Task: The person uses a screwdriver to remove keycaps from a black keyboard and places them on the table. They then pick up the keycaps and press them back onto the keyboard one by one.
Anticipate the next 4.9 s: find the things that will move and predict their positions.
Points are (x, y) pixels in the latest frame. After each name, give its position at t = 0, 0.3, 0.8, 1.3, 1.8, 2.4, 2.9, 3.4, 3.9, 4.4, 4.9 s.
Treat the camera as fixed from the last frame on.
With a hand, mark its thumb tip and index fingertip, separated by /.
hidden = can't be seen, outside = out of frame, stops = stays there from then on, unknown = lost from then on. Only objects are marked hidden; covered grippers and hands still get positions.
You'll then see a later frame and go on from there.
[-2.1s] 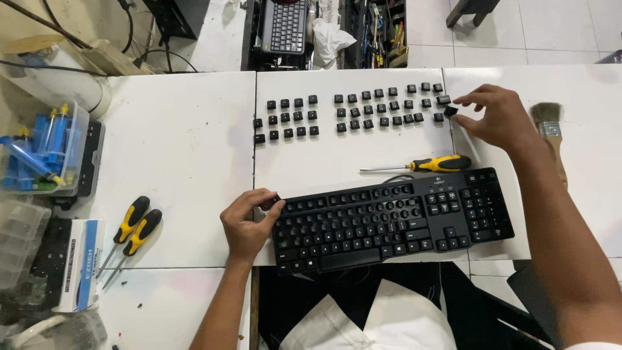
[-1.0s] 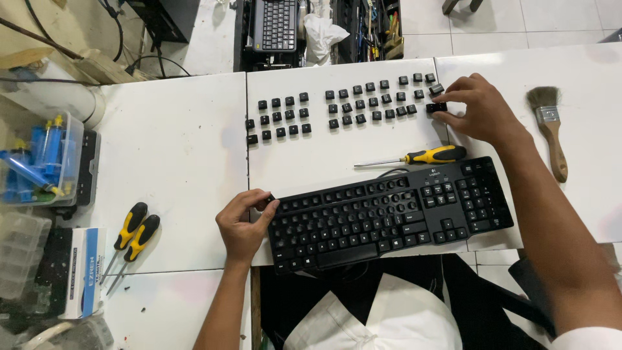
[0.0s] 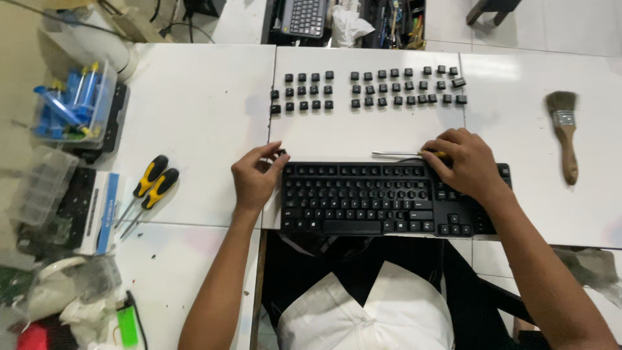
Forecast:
black keycap: (281, 153) (267, 132) (276, 122) stops
black keycap: hidden hidden hidden hidden hidden (312, 181) (305, 153) stops
left hand: (289, 155)/(281, 144) (276, 136)/(271, 126) (282, 128)/(277, 117) (282, 126)/(279, 119) (320, 210)/(320, 201) (316, 188)/(316, 182) (304, 148)/(302, 134) (324, 171)/(309, 158) (315, 168)/(302, 153) (291, 160)/(295, 152) (302, 151)/(304, 145)

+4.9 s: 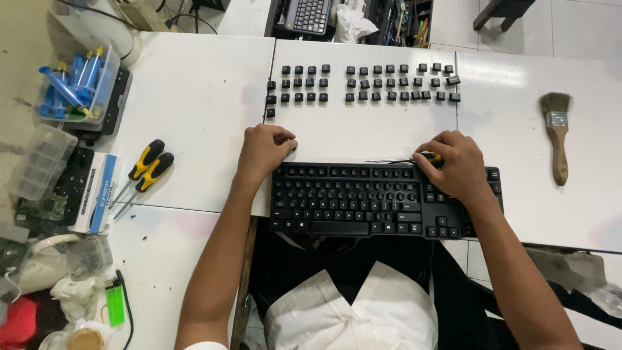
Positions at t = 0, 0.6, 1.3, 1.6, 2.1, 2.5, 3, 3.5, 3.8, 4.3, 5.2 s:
black keycap: (293, 147) (291, 142) (286, 115) stops
black keycap: hidden hidden hidden hidden hidden hidden (303, 152) (305, 152) (306, 151) (311, 153) (308, 140)
left hand: (292, 143)/(294, 137) (290, 145)/(289, 140) (287, 140)/(286, 116) (290, 137)/(287, 112) (326, 193)/(326, 183) (313, 208)/(315, 202) (302, 146)/(303, 142) (303, 159)/(304, 149) (306, 159)/(300, 148) (311, 156)/(308, 142) (306, 136)/(309, 123)

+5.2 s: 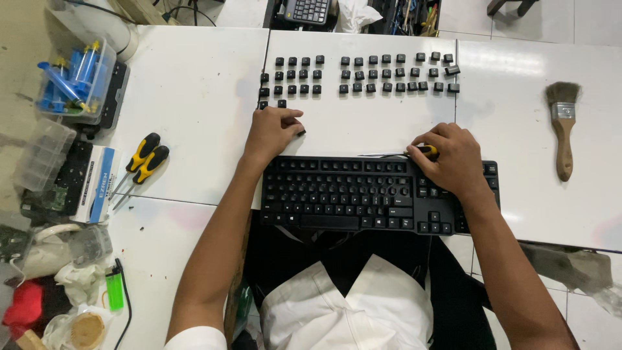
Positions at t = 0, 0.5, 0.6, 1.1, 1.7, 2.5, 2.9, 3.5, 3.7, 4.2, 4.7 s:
black keycap: (301, 132) (300, 132) (301, 131) (300, 128) (302, 126) (299, 105) (296, 104) stops
left hand: (300, 129)/(303, 116) (299, 128)/(300, 119) (299, 125)/(300, 118) (303, 133)/(300, 124) (306, 130)/(304, 122) (288, 125)/(299, 108) (283, 125)/(297, 105) (282, 125)/(296, 99) (294, 139)/(302, 125) (315, 203)/(315, 198) (319, 209)/(313, 194)

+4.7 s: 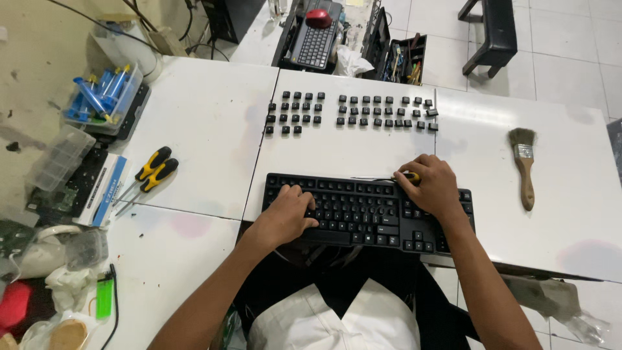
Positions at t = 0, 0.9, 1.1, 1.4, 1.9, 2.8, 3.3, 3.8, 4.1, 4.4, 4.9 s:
black keycap: hidden (306, 160) (303, 156) (304, 154) (310, 132) stops
left hand: (314, 224)/(309, 210) (307, 159)/(308, 154) (303, 153)/(306, 146) (302, 162)/(303, 150) (307, 157)/(308, 133) (329, 206)/(330, 200) (320, 217)/(320, 215) (317, 163)/(319, 160) (319, 159)/(320, 152) (319, 171)/(317, 167) (319, 174)/(318, 165)

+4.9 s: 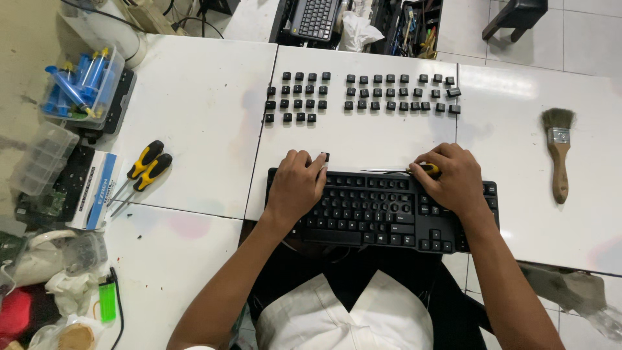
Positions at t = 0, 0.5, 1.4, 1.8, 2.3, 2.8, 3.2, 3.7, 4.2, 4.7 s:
black keycap: (326, 157) (343, 163) (343, 148) (345, 143) (345, 143) (346, 142) (340, 143) (340, 147) (334, 137) (328, 119)
left hand: (326, 168)/(325, 158) (331, 163)/(332, 150) (340, 148)/(342, 144) (341, 142)/(341, 138) (345, 149)/(345, 133) (350, 150)/(347, 133) (338, 148)/(342, 139) (341, 153)/(339, 145) (329, 145)/(335, 140) (318, 148)/(327, 120)

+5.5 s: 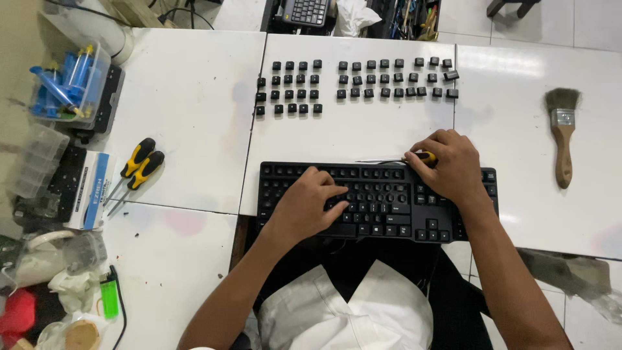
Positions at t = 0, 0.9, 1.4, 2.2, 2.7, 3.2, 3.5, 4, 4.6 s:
black keycap: hidden hidden (332, 155) (333, 150) (339, 117) (340, 107) stops
left hand: (344, 205)/(344, 193) (336, 218)/(329, 209) (331, 152)/(334, 149) (319, 163)/(330, 150) (319, 140)/(337, 116) (315, 129)/(337, 105) (314, 130)/(337, 105) (339, 214)/(337, 203) (345, 207)/(340, 203)

